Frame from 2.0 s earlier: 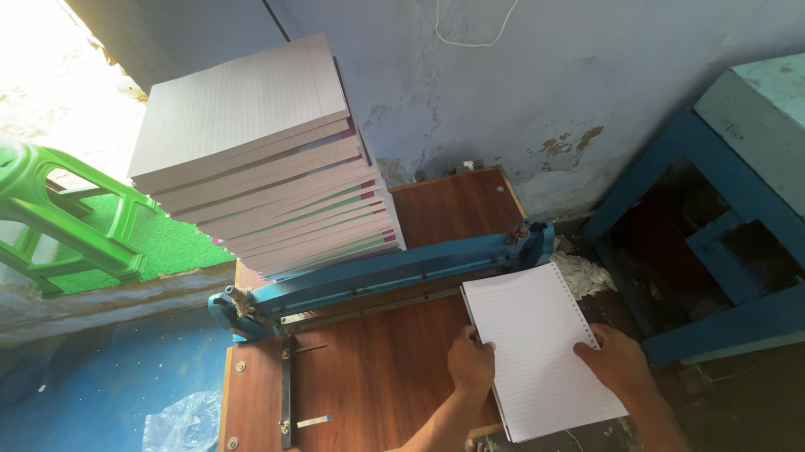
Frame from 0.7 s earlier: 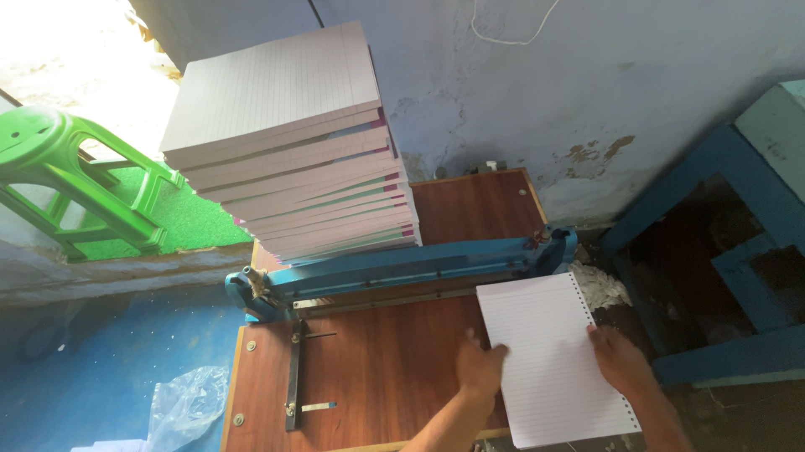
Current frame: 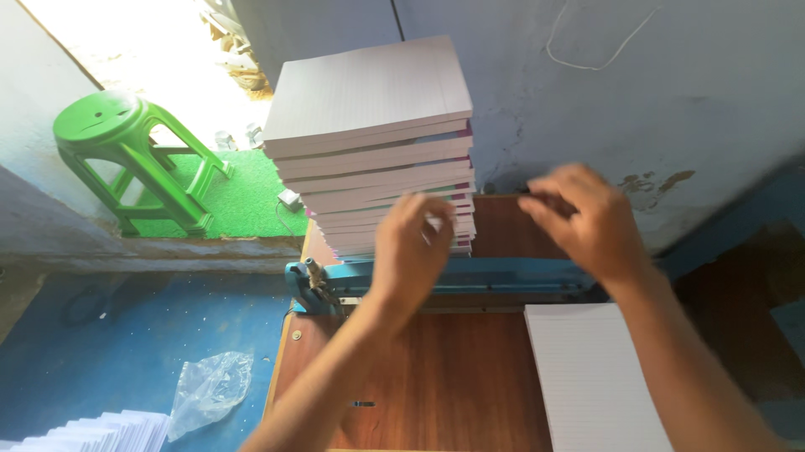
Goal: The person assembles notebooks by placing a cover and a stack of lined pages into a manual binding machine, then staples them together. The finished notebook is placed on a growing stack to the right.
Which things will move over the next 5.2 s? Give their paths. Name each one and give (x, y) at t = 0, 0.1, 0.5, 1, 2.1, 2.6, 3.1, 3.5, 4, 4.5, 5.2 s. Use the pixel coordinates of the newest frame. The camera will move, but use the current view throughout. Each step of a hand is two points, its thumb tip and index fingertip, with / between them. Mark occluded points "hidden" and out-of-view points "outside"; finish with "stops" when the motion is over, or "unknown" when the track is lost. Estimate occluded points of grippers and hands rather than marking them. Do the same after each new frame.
bundle of lined pages: (369, 88) (369, 88) (369, 88) (363, 88) (362, 90) (365, 84) (369, 73) (389, 69) (424, 234) (434, 357) (435, 362)
left hand: (447, 221)/(447, 210) (421, 191)/(423, 182) (384, 126)/(380, 103) (393, 128)/(390, 115) (400, 109)/(392, 94) (386, 86)/(381, 79) (272, 109)/(261, 102) (236, 66)/(225, 57) (307, 224)/(307, 228) (362, 357)/(363, 350) (363, 369)/(366, 357)
right hand: (526, 206)/(538, 189) (496, 175)/(505, 156) (439, 124)/(440, 102) (440, 125)/(438, 107) (430, 84)/(434, 76) (433, 67)/(430, 60) (444, 41)/(443, 34) (504, 8)/outside (526, 215)/(533, 205) (507, 348)/(504, 335) (507, 356)/(494, 347)

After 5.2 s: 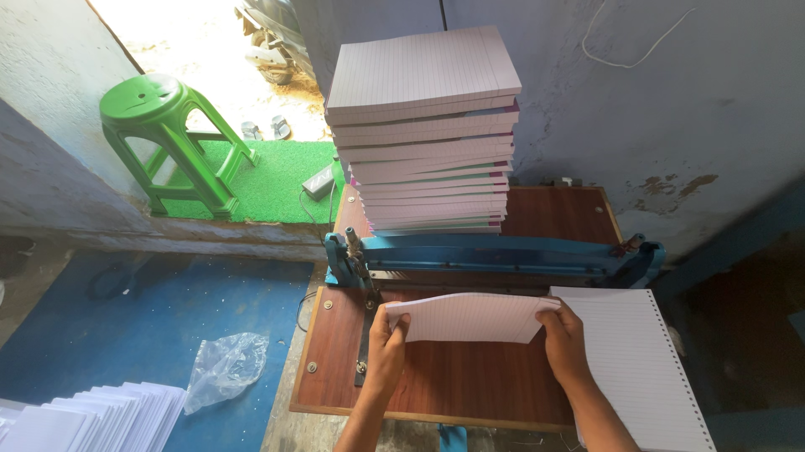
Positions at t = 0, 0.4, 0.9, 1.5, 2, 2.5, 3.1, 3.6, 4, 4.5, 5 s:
bundle of lined pages: (470, 318) (470, 314) (469, 312) (470, 319) (459, 337) (461, 325) (447, 315) (442, 318) stops
left hand: (407, 315)/(409, 306) (406, 309)/(409, 305) (404, 310)/(408, 303) (402, 317)/(408, 310) (391, 355)/(408, 334) (395, 355)/(411, 332) (397, 356)/(402, 348) (393, 350)/(398, 348) stops
right hand: (541, 313)/(528, 305) (540, 309)/(528, 303) (544, 307)/(537, 310) (552, 308)/(542, 308) (525, 356)/(530, 346) (522, 352)/(527, 344) (505, 331)/(509, 322) (496, 331)/(505, 320) (490, 357)/(495, 329) (492, 357)/(510, 328) (487, 353)/(504, 328)

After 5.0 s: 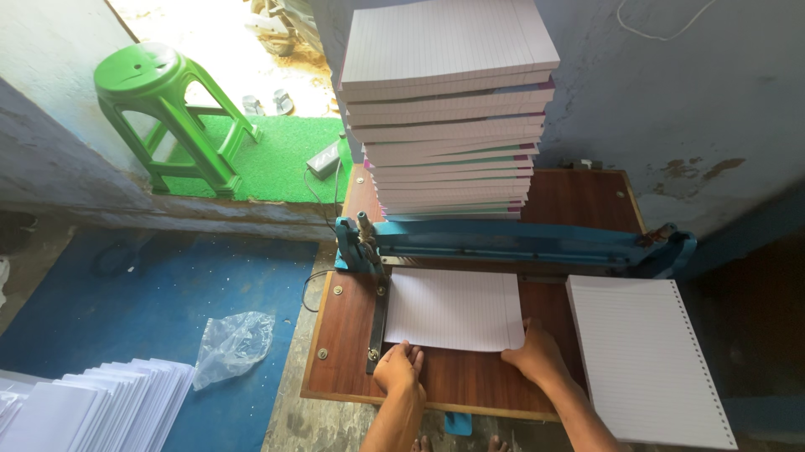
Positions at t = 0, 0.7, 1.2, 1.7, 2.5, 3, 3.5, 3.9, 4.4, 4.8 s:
bundle of lined pages: (454, 309) (450, 309) (447, 309) (445, 305) (455, 312) (469, 317) (495, 299) (559, 274) (609, 323) (656, 357)
left hand: (403, 342)/(406, 342) (397, 341)/(400, 342) (395, 340)/(398, 342) (395, 340)/(399, 341) (399, 342)/(403, 346) (451, 374)/(466, 336) (472, 311)/(476, 303) (516, 278)/(515, 271) (555, 304)/(555, 303) (603, 330)/(601, 334)
right hand: (506, 352)/(522, 325) (500, 355)/(519, 326) (499, 355)/(518, 325) (498, 352)/(517, 324) (517, 342)/(517, 346) (533, 340)/(534, 343) (578, 306)/(559, 311) (582, 302)/(571, 283) (660, 330)/(651, 325) (699, 349)/(693, 353)

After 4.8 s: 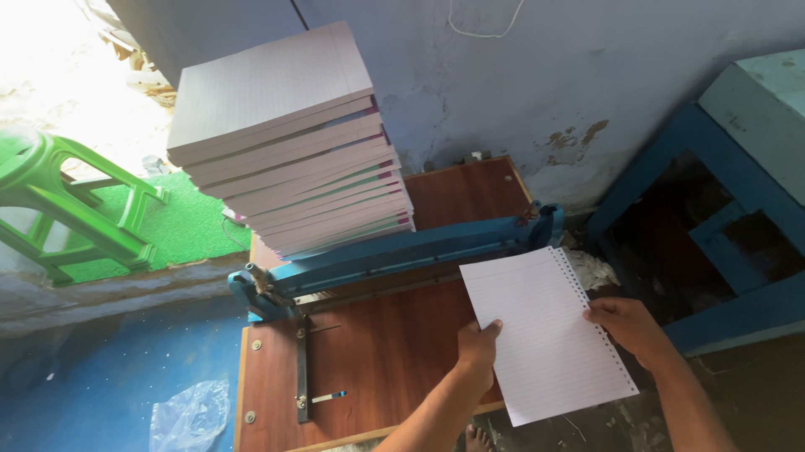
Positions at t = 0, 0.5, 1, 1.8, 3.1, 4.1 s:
bundle of lined pages: (545, 334) (552, 327) (554, 326) (555, 327) (533, 315) (533, 315)
left hand: (498, 321)/(501, 324) (511, 313)/(512, 318) (501, 316)/(497, 320) (503, 320)/(493, 313) (287, 119)/(279, 117) (298, 114)/(286, 114)
right hand: (585, 313)/(584, 317) (591, 314)/(592, 314) (593, 315)/(597, 307) (594, 314)/(599, 308) (369, 125)/(372, 112) (330, 105)/(334, 91)

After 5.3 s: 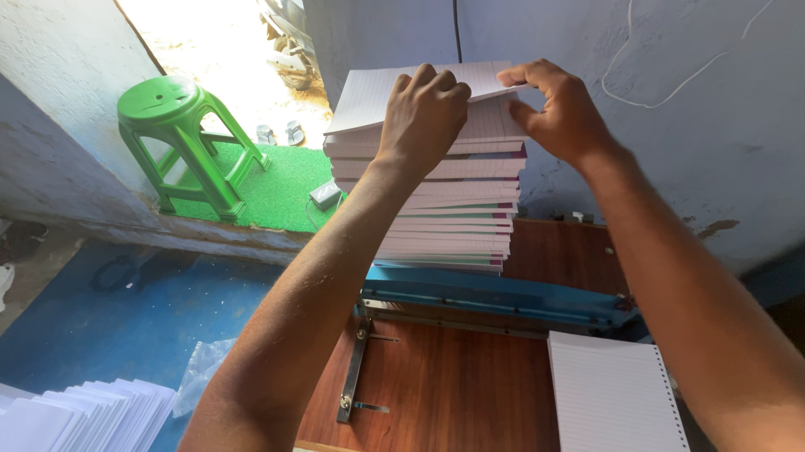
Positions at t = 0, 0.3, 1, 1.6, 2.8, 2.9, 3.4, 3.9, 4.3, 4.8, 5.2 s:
bundle of lined pages: (428, 94) (426, 94) (437, 64) (461, 125) (449, 357) (450, 357) (452, 359) (450, 357) (450, 359) (450, 363) (453, 371)
left hand: (461, 102)/(456, 105) (427, 115)/(425, 101) (331, 61)/(322, 42) (319, 84)/(302, 71) (380, 350)/(379, 331) (380, 350)/(381, 333) (380, 348)/(383, 342) (379, 348)/(383, 339) (379, 347)/(383, 342) (381, 349)/(385, 345) (372, 384)/(384, 366)
right hand: (504, 104)/(500, 79) (503, 83)/(501, 78) (544, 30)/(545, 18) (592, 81)/(597, 63) (521, 360)/(513, 339) (521, 360)/(511, 342) (521, 361)/(514, 349) (514, 359)/(509, 347) (517, 360)/(511, 349) (550, 356)/(533, 361) (531, 390)/(526, 382)

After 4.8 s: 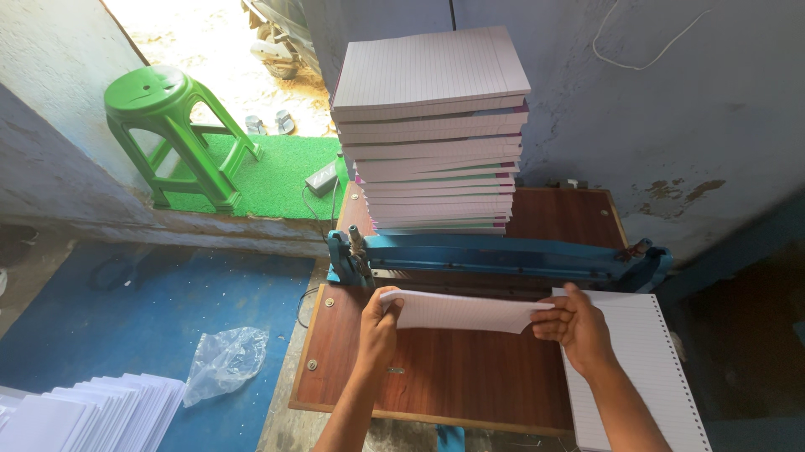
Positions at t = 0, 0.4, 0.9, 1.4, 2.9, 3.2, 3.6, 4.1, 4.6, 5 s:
bundle of lined pages: (464, 313) (468, 319) (457, 340) (456, 327) (440, 318) stops
left hand: (401, 299)/(404, 294) (394, 332)/(405, 313) (394, 375)/(408, 354) (392, 352)/(406, 334) (392, 347)/(400, 349) stops
right hand: (560, 294)/(543, 302) (543, 329)/(537, 324) (530, 370)/(536, 361) (520, 359)/(526, 354) (501, 346)/(507, 337) (491, 366)/(506, 339) (492, 367)/(507, 340) (493, 352)/(505, 334) (491, 364)/(503, 333) (489, 361)/(499, 336)

